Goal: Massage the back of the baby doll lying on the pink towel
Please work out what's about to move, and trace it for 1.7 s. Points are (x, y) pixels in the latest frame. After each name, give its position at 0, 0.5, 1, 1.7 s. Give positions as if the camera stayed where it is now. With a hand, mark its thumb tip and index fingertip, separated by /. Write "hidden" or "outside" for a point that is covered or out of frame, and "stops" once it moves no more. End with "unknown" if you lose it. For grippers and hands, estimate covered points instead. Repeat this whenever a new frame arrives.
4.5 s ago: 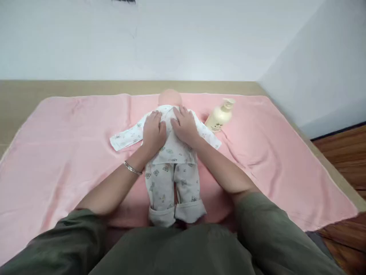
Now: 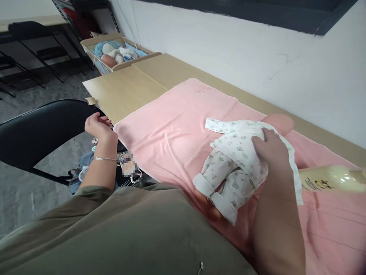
left hand: (100, 118)/(102, 114) (230, 131)/(234, 129) (350, 150)/(352, 151) (354, 141)/(359, 156)
right hand: (257, 135)/(263, 127) (292, 132)/(288, 122) unknown

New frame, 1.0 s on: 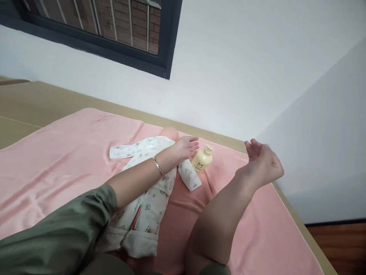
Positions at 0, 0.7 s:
right hand: (262, 146)/(256, 143) (197, 141)/(207, 138)

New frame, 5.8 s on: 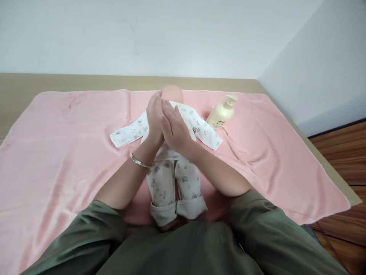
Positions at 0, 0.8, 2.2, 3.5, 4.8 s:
left hand: (159, 96)/(168, 97) (161, 112)/(165, 107) (160, 114)/(162, 109) (161, 119)/(166, 107) (160, 114)/(163, 106)
right hand: (160, 116)/(156, 101) (166, 125)/(168, 111) (170, 115)/(171, 103) (172, 116)/(177, 105) (170, 121)/(173, 109)

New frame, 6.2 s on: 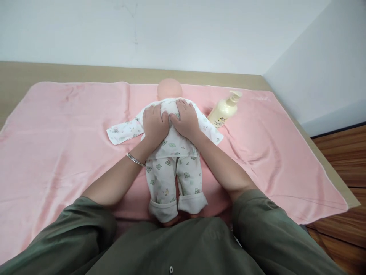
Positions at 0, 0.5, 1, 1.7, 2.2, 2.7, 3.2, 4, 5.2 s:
right hand: (172, 114)/(175, 100) (170, 117)/(171, 106) (170, 117)/(171, 106) (169, 116)/(170, 108) (168, 116)/(171, 108) (175, 106)/(178, 97) (171, 109)/(175, 101) (172, 106)/(172, 102) (165, 115)/(167, 104)

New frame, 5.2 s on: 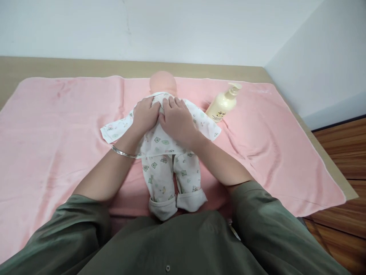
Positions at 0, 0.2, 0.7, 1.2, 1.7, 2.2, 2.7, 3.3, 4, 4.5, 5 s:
left hand: (157, 102)/(161, 105) (162, 106)/(163, 103) (159, 104)/(162, 106) (153, 103)/(158, 107) (161, 106)/(166, 104) (158, 108)/(159, 97) (158, 107)/(160, 98) (157, 103)/(161, 107) (165, 107)/(165, 102) (166, 108)/(167, 100) unknown
right hand: (161, 110)/(164, 98) (171, 99)/(173, 100) (167, 105)/(167, 98) (161, 116)/(162, 101) (166, 109)/(169, 98) (166, 107)/(170, 93) (166, 107)/(170, 93) (165, 109)/(166, 103) (171, 103)/(172, 99) (170, 106)/(172, 100) (168, 111)/(166, 99)

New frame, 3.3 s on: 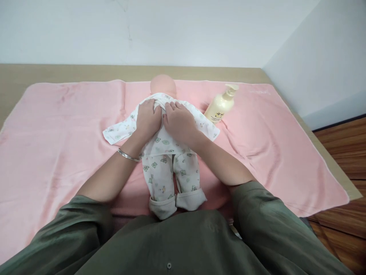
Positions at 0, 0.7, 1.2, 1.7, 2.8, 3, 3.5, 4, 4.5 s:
left hand: (157, 105)/(161, 108) (164, 109)/(164, 104) (165, 109)/(167, 102) unknown
right hand: (165, 111)/(165, 105) (170, 105)/(172, 101) (170, 108)/(172, 101) (168, 112)/(166, 101) (167, 111)/(169, 98) (164, 115)/(163, 100) (164, 110)/(167, 97) (164, 112)/(166, 100) (169, 107)/(168, 104)

